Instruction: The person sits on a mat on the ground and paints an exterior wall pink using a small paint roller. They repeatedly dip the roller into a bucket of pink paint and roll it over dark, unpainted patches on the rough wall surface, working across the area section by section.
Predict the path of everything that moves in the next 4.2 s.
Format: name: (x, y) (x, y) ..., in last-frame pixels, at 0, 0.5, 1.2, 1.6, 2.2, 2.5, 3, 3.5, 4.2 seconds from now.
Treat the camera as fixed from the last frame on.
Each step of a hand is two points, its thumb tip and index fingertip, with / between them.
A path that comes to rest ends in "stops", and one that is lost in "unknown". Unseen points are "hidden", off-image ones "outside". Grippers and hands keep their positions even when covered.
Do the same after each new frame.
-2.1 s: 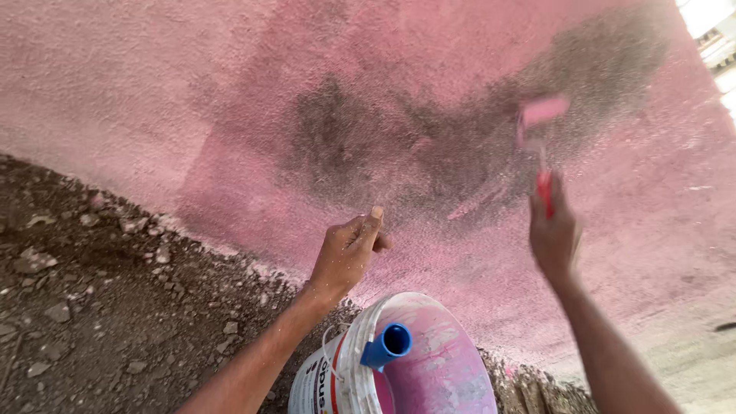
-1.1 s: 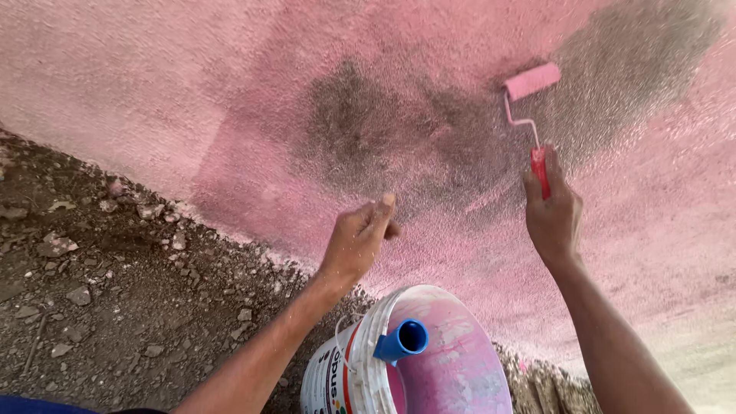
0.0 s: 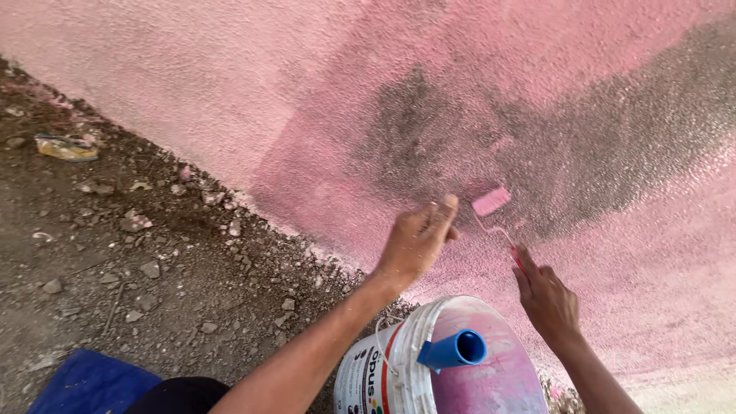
small pink paint roller with red handle: (503, 230) (395, 136) (436, 124) (462, 183) (366, 161) (448, 219) (532, 277) (567, 246) (606, 213)
left hand: (450, 203)/(451, 243) (453, 212)/(440, 236) (473, 227)/(455, 244) (476, 219)/(460, 248) (467, 218)/(456, 241) (463, 224)/(462, 232) (462, 261)/(448, 285) (451, 258)/(439, 285) (451, 250)/(442, 277)
right hand: (514, 270)/(519, 243) (422, 180)/(427, 160) (452, 172)/(461, 138) (479, 222)/(482, 194) (402, 200)/(393, 177) (474, 254)/(467, 235) (531, 311)/(546, 286) (539, 275)/(568, 266) (568, 250)/(574, 233)

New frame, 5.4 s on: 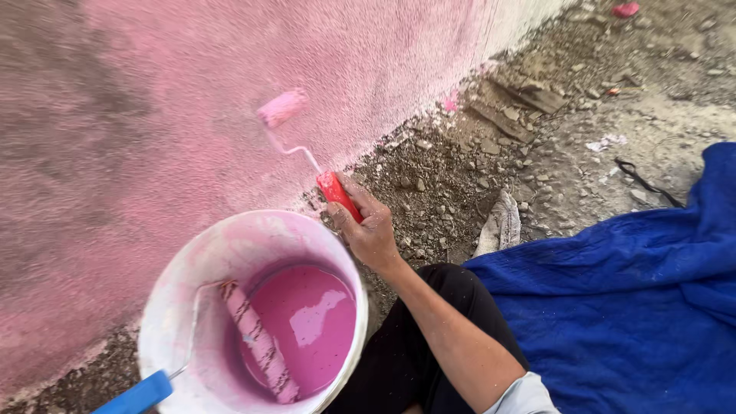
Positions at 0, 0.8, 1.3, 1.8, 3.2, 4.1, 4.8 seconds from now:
small pink paint roller with red handle: (305, 152) (308, 166) (307, 164) (302, 145) outside hidden outside
left hand: (229, 326)/(234, 327) (360, 204)/(356, 209) (319, 251)/(316, 252) (199, 333)/(198, 335) (132, 324)/(164, 319) (128, 326)/(154, 321) (134, 332)/(165, 322)
right hand: (332, 209)/(338, 179) (322, 198)/(328, 172) (326, 202)/(327, 176) (336, 178)/(335, 150) outside unknown

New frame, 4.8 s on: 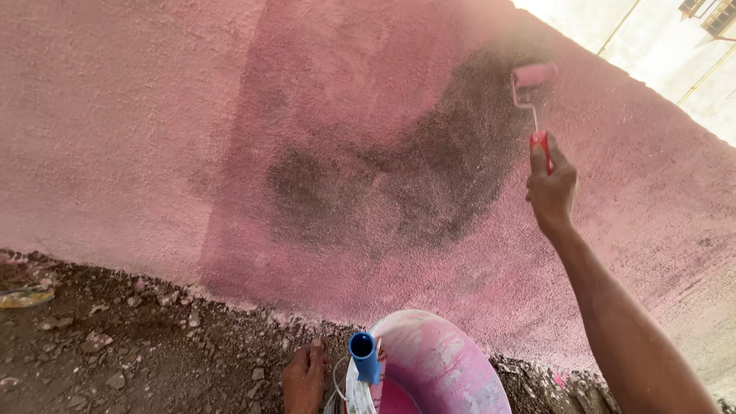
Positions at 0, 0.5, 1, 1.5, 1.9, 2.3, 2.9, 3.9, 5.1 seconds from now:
small pink paint roller with red handle: (534, 113) (513, 172) (496, 215) (475, 151) (456, 228) (432, 212) (407, 177) (350, 179) (469, 62)
left hand: (319, 336)/(323, 346) (322, 346)/(324, 355) (331, 341)/(332, 349) (430, 349)/(430, 331) (461, 260)/(444, 260) (425, 239)/(420, 254) (402, 206)/(376, 217) (349, 200)/(316, 197) (463, 83)/(432, 100)
right hand: (536, 151)/(545, 134) (520, 201)/(522, 189) (500, 243)/(509, 226) (465, 192)/(472, 170) (435, 280)/(434, 258) (515, 332)/(509, 319) (467, 367)/(457, 350) (463, 362)/(450, 346) (462, 361)/(447, 349)

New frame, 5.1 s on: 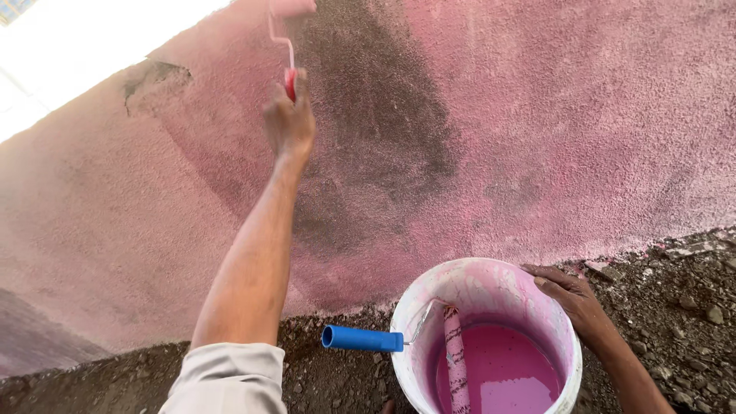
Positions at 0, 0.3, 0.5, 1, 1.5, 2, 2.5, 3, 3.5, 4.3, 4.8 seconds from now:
small pink paint roller with red handle: (290, 48) (319, 177) (317, 138) (348, 165) (398, 97) (348, 206) (437, 145) (354, 220) (405, 199) (370, 221) (359, 205)
left hand: (300, 69)/(301, 98) (328, 197)/(312, 203) (321, 167)/(305, 177) (346, 190)/(332, 193) (387, 128)/(368, 139) (341, 228)/(319, 233) (423, 173)/(403, 174) (344, 239)/(325, 242) (390, 216)/(373, 218) (359, 238)/(348, 237) (353, 229)/(340, 227)
right hand: (537, 282)/(525, 273) (538, 281)/(523, 273) (538, 282)/(524, 274) (537, 282)/(523, 276) (538, 285)/(523, 273) (529, 292)/(519, 280) (542, 287)/(528, 276) (541, 287)/(527, 278) (544, 288)/(531, 276) (555, 288)/(542, 276) (566, 286)/(558, 271)

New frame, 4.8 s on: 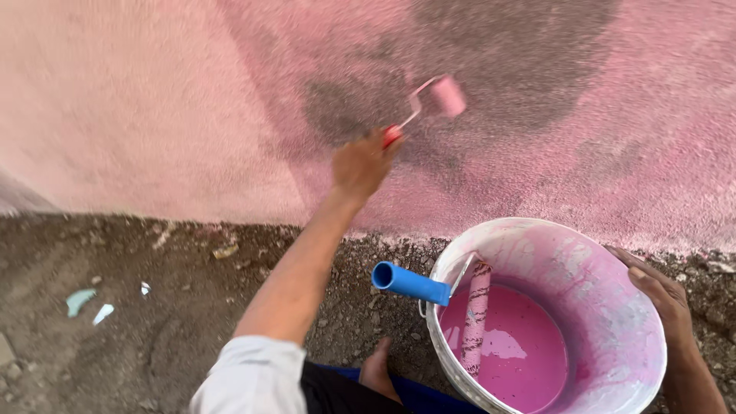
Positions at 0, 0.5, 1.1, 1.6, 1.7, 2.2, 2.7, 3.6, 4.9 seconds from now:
small pink paint roller with red handle: (415, 113) (379, 161) (379, 146) (379, 175) (387, 192) (376, 158) (355, 151) (396, 184) (410, 185)
left hand: (400, 141)/(380, 134) (380, 190)/(363, 202) (383, 172)/(389, 189) (387, 202)/(389, 208) (393, 209)/(395, 219) (386, 186)/(397, 195) (371, 176)/(385, 190) (411, 197)/(422, 213) (420, 205)/(427, 208)
right hand: (632, 275)/(620, 256) (604, 235)/(597, 224) (498, 214)/(507, 220) (502, 203)/(503, 217) (503, 203)/(504, 216) (501, 203)/(500, 217) (497, 204)/(501, 220) (499, 218)/(500, 223) (490, 210)/(502, 223)

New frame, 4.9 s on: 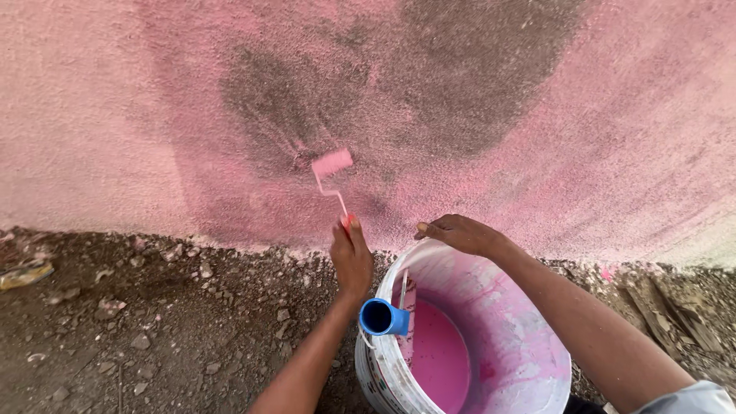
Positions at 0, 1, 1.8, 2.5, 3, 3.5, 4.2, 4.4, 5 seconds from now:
small pink paint roller with red handle: (339, 195) (246, 133) (254, 146) (254, 173) (266, 159) (285, 194) (290, 177) (326, 84) (313, 160)
left hand: (352, 219)/(353, 222) (267, 173)/(285, 184) (266, 179)/(275, 191) (265, 197)/(267, 210) (278, 188)/(275, 201) (293, 211)/(289, 223) (298, 204)/(292, 218) (327, 125)/(316, 145) (318, 183)/(300, 192)

